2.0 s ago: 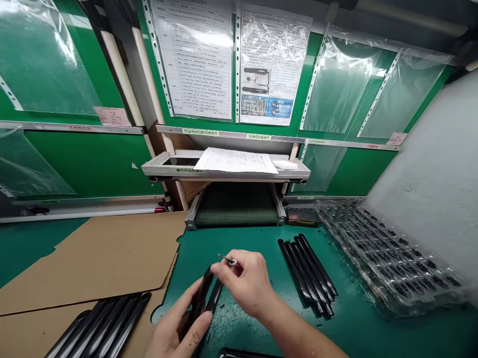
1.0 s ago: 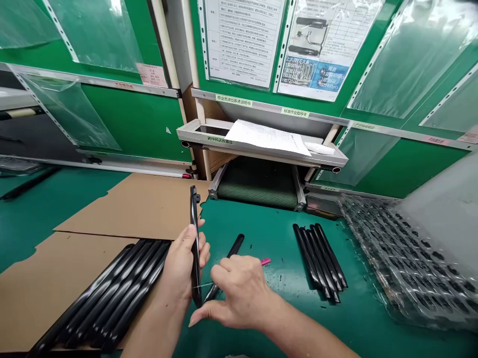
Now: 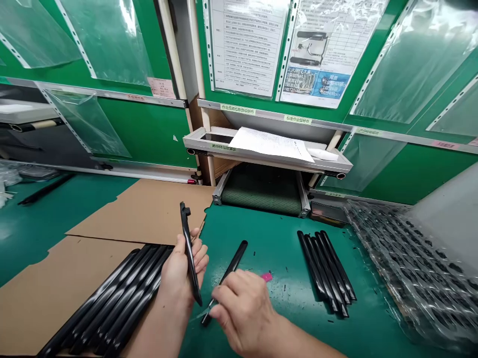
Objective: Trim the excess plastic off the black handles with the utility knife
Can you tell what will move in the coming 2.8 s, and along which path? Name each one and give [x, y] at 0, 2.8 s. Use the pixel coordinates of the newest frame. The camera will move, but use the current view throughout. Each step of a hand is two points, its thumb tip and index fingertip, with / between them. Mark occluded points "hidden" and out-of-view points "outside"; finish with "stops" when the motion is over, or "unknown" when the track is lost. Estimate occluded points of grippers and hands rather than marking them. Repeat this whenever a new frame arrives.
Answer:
black plastic handle: [190, 254] [27, 284]
left hand: [188, 234]/[200, 231] [111, 314]/[130, 287]
right hand: [212, 308]/[216, 300] [209, 299]/[221, 304]

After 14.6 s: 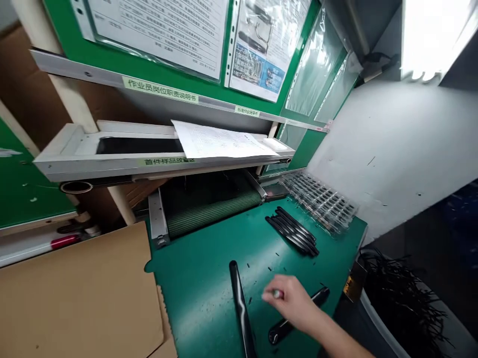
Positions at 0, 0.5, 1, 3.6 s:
pink utility knife: [277, 294] [283, 278] [289, 263] [301, 239]
black plastic handle: hidden [232, 182] [256, 233] hidden
right hand: [264, 293]/[266, 300] [235, 186]/[239, 184] [275, 235]/[265, 258] [293, 246]/[296, 248]

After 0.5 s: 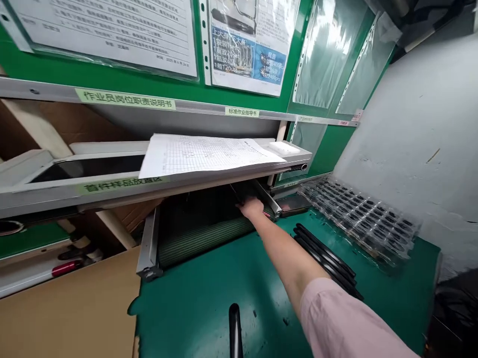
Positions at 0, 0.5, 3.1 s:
pink utility knife: outside [310, 336] [329, 289]
black plastic handle: [237, 196] [258, 275] hidden
right hand: [240, 201]/[245, 199] [285, 283]/[272, 317] [316, 300]/[322, 307]

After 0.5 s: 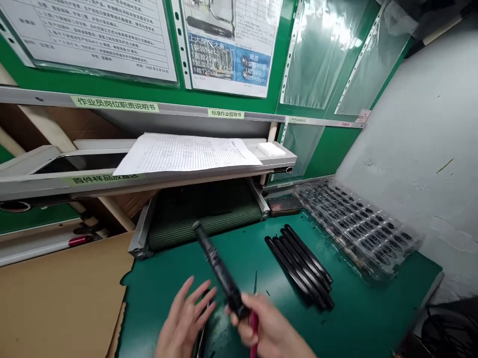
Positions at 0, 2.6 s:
pink utility knife: [254, 330] [284, 292]
left hand: [190, 294]/[191, 280] [131, 348]/[135, 318]
right hand: [240, 281]/[228, 309] [268, 300]/[271, 307]

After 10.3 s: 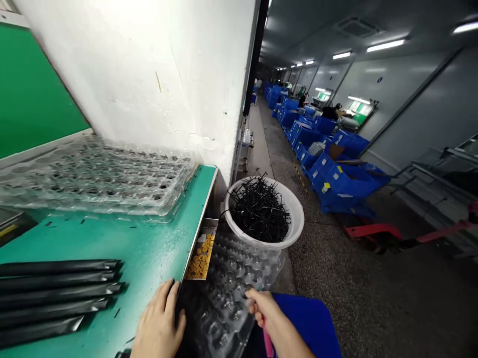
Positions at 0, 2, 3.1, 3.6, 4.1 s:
pink utility knife: [267, 338] [198, 204] [124, 265] hidden hidden
clear plastic tray: [228, 293] [130, 188] [86, 196] stops
right hand: [245, 295]/[247, 303] [188, 175]/[194, 189] [92, 288]/[126, 278] unknown

